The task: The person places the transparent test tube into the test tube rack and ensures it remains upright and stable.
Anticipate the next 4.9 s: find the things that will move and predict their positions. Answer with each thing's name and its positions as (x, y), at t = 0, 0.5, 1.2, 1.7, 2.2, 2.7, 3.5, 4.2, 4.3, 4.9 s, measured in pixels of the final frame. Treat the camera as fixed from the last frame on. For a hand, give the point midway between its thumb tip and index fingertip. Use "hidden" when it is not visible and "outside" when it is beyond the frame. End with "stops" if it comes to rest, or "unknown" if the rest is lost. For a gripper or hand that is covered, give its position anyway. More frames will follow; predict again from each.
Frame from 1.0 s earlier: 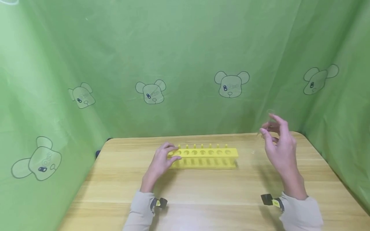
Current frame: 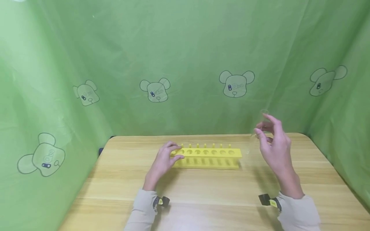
transparent test tube: (256, 132) (252, 132) (246, 131) (242, 131) (240, 131) (239, 131) (237, 132) (235, 132) stops
right hand: (268, 122) (263, 123) (257, 123) (253, 123) (251, 123) (249, 123) (247, 123) (246, 122) (245, 123) (243, 122)

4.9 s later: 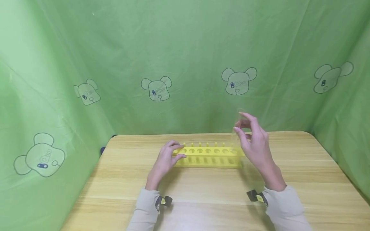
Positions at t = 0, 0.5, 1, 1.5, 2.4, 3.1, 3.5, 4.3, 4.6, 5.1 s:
transparent test tube: (236, 130) (234, 130) (231, 130) (229, 131) (224, 131) (220, 131) (219, 131) (214, 131) (212, 132) (211, 133)
right hand: (246, 120) (243, 121) (241, 122) (239, 123) (234, 123) (230, 123) (228, 122) (223, 123) (221, 124) (220, 125)

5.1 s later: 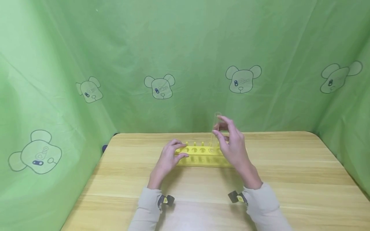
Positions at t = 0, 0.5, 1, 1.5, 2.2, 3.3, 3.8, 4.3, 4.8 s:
transparent test tube: (215, 132) (214, 133) (214, 134) (213, 136) (212, 137) (213, 140) stops
right hand: (224, 124) (223, 125) (223, 126) (222, 127) (221, 129) (221, 133) (221, 134) stops

